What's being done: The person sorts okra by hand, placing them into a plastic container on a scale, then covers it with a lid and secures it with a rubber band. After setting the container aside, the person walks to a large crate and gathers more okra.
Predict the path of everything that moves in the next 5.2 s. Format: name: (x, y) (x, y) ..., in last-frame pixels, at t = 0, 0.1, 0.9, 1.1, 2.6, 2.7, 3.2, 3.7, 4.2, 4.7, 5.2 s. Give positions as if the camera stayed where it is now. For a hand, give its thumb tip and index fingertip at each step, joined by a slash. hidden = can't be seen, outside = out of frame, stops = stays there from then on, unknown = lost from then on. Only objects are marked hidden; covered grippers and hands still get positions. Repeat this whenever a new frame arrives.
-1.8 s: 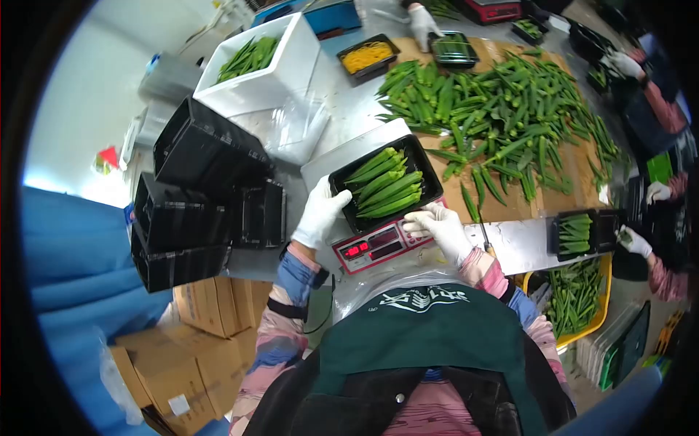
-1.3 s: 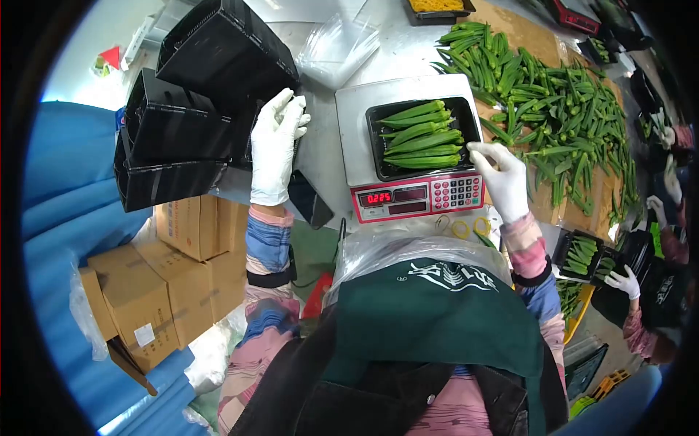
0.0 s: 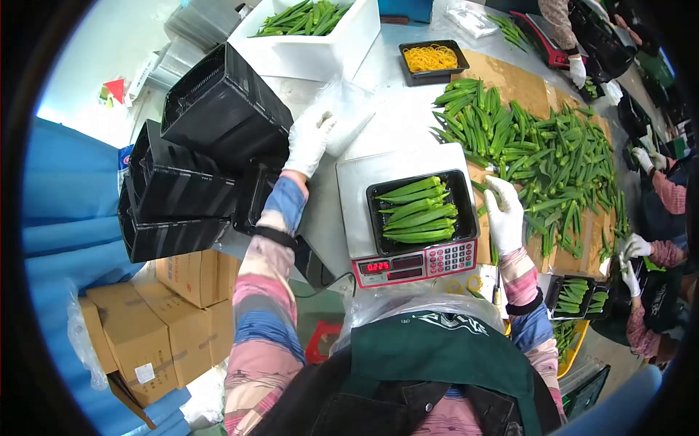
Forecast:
black tray of okra: (422, 211) (422, 211) (422, 211) (422, 211) (422, 211) (422, 211) (422, 211) (432, 221) (431, 253) (403, 239) (411, 239)
clear plastic lid: (343, 111) (348, 109) (422, 199) (417, 202) (426, 211) (427, 210) (429, 212) (437, 220) (439, 254) (410, 239) (417, 241)
left hand: (333, 120)/(330, 116) (338, 117)/(337, 115) (378, 222)/(355, 193) (378, 200)/(355, 168) (397, 213)/(367, 182) (397, 213)/(368, 182) (381, 221)/(352, 196) (391, 266)/(395, 255) (408, 252)/(418, 234) (387, 284)/(398, 270) (403, 274)/(403, 267)
right hand: (487, 195)/(488, 180) (483, 188)/(488, 170) (467, 215)/(479, 181) (466, 192)/(478, 162) (470, 204)/(476, 182) (470, 222)/(474, 207) (480, 235)/(473, 231) (495, 237)/(480, 228) (506, 263)/(497, 266) (484, 281)/(488, 283) (488, 276)/(490, 273)

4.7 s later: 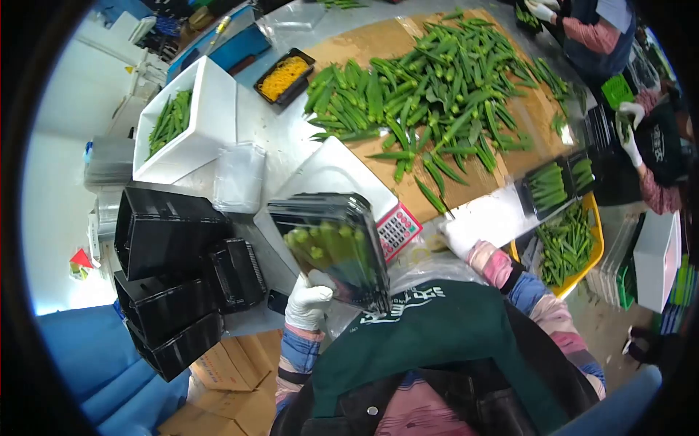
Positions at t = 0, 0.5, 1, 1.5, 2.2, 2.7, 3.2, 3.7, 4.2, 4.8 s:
black tray of okra: (331, 249) (339, 243) (375, 243) (400, 240) (350, 33) stops
black tray of okra: (547, 187) (547, 187) (547, 187) (547, 187) (547, 187) (546, 189) (417, 169) (333, 210) stops
clear plastic lid: (331, 246) (340, 243) (375, 243) (400, 240) (350, 31) stops
yellow rubber band: hidden (434, 235) (445, 234) (471, 232) hidden hidden hidden hidden hidden hidden
left hand: (325, 296)/(329, 280) (329, 282)/(330, 276) (340, 270)/(358, 234) (363, 258)/(373, 217) (335, 25)/(336, 31) (386, 114)/(388, 115) (388, 207)/(377, 186) (240, 248)/(231, 238) (235, 265)/(230, 257) (264, 242)/(259, 233)
right hand: (442, 233)/(447, 233) (433, 230)/(434, 226) (405, 189)/(392, 199) (486, 274)/(463, 247) (538, 201)/(555, 196) (545, 210)/(545, 210) (439, 206)/(440, 186) (393, 240)/(390, 229) (373, 188)/(367, 180) (341, 195)/(332, 187)

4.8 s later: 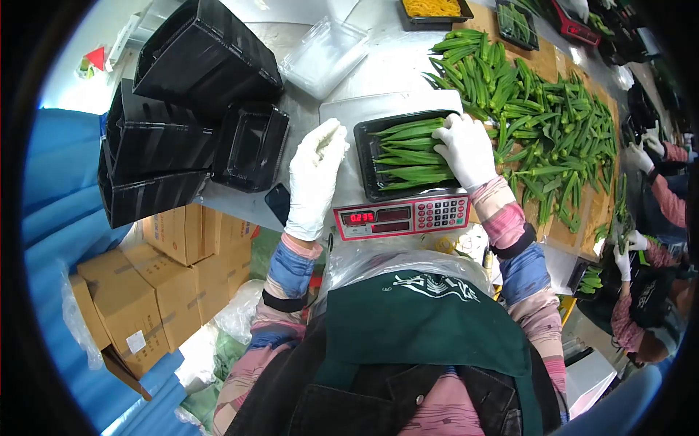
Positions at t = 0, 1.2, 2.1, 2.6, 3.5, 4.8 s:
clear plastic lid: hidden hidden (331, 52) (326, 50) (430, 152) (417, 150)
green okra pod: (424, 130) (508, 241) stops
left hand: (341, 139)/(335, 125) (304, 125)/(299, 115) (333, 67)/(329, 66) (327, 64)/(324, 48) (385, 148)/(370, 118) (368, 192)/(366, 181)
right hand: (439, 149)/(438, 137) (485, 264)/(493, 257) (486, 244)/(491, 232) (490, 241)/(494, 231) (480, 157)/(486, 133) (477, 176)/(468, 169)

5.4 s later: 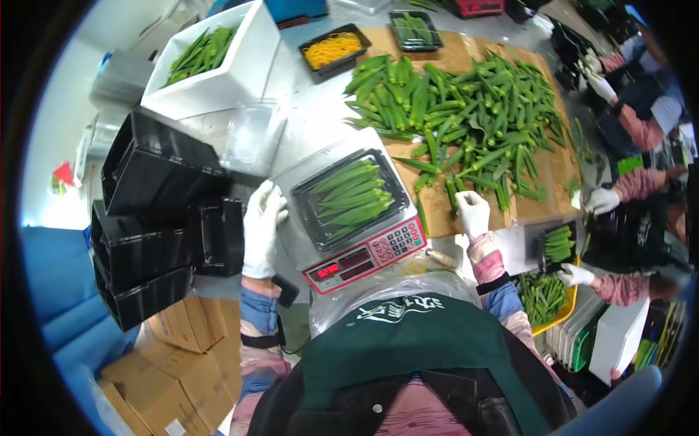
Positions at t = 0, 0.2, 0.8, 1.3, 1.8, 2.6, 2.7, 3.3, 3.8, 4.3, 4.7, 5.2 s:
black tray of okra: (349, 198) (352, 199) (328, 201) (414, 245) (438, 259) (407, 119) (407, 79) (419, 41) stops
black tray of okra: (557, 245) (557, 245) (557, 245) (557, 245) (557, 245) (557, 245) (557, 245) (532, 243) (534, 228) (338, 207) stops
clear plastic lid: (349, 197) (352, 198) (326, 199) (413, 245) (438, 259) (406, 117) (406, 78) (419, 39) stops
green okra pod: hidden hidden hidden hidden hidden hidden hidden hidden hidden hidden (310, 199) (410, 166)
left hand: (276, 195)/(273, 184) (321, 189)/(314, 186) (290, 224)/(290, 211) (359, 254)/(370, 243) (400, 258)/(418, 224) (390, 116)/(400, 111) (396, 73)/(405, 70) (412, 53)/(407, 58) (437, 180)/(434, 164) (288, 221)/(283, 205) (236, 235)/(229, 220) (208, 244)/(205, 233)
right hand: (455, 195)/(456, 198) (462, 231)/(465, 231) (427, 261)/(427, 260) (457, 230)/(449, 219) (496, 188)/(492, 188) (500, 224)/(502, 205) (528, 212)/(537, 198) (542, 256)/(542, 259) (554, 242)/(556, 249) (384, 205)/(394, 198) (331, 200)/(328, 191) (425, 167)/(415, 148)

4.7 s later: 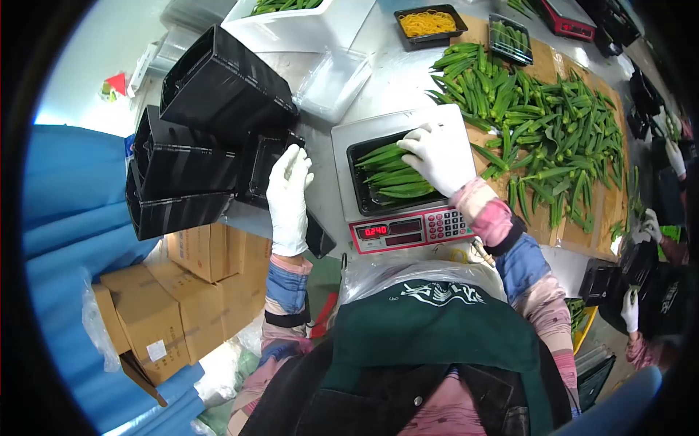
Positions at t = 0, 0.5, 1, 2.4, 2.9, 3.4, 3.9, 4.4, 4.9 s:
clear plastic lid: hidden hidden (331, 84) (333, 80) (331, 77) (309, 42) (443, 120) (327, 52) (398, 124)
clear plastic lid: hidden hidden hidden hidden hidden (311, 50) (447, 124) (504, 144) (493, 101)
green okra pod: (391, 149) (506, 146) (506, 225) (505, 237) stops
left hand: (301, 164)/(296, 149) (265, 168)/(264, 157) (310, 106)/(308, 97) (328, 89)/(324, 74) (327, 84)/(321, 81) (275, 57)/(283, 58) (379, 117)/(396, 114) (303, 48)/(293, 39) (388, 105)/(387, 95)
right hand: (408, 159)/(407, 148) (509, 154)/(502, 133) (502, 237)/(506, 229) (507, 247)/(512, 240) (506, 246)/(510, 240) (519, 214)/(523, 202) (482, 147)/(473, 155) (542, 159)/(525, 159) (460, 166)/(451, 152)

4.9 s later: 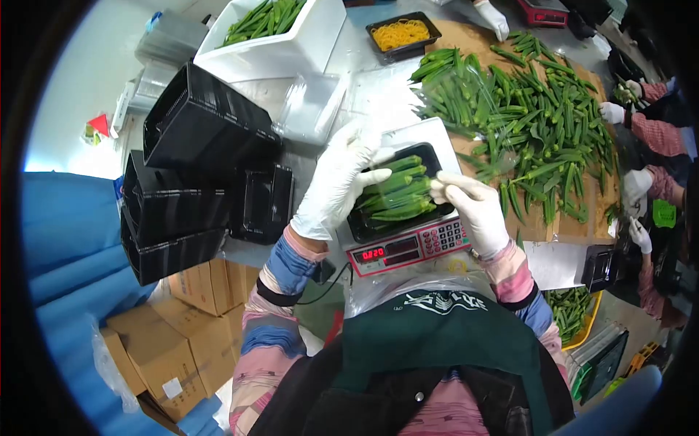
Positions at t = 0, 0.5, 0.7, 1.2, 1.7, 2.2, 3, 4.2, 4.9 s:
black tray of okra: (395, 192) (395, 192) (395, 192) (395, 192) (395, 192) (394, 189) (404, 189) (357, 167) (411, 190)
clear plastic lid: (382, 153) (379, 180) (388, 186) (390, 190) (394, 189) (391, 189) (402, 187) (365, 166) (421, 196)
clear plastic lid: (475, 114) (383, 89) stops
left hand: (370, 138)/(367, 123) (327, 170)/(304, 146) (351, 194)/(325, 169) (350, 199)/(329, 176) (340, 232)/(329, 217) (344, 230)/(349, 227) (338, 171)/(345, 170) (348, 199)/(353, 197) (393, 229)/(398, 213)
right hand: (449, 188)/(438, 174) (426, 149)/(434, 115) (438, 175)/(438, 145) (439, 181)/(441, 155) (464, 202)/(463, 188) (451, 206)/(444, 201) (443, 139)/(439, 144) (496, 251)/(497, 249) (483, 263)/(482, 258)

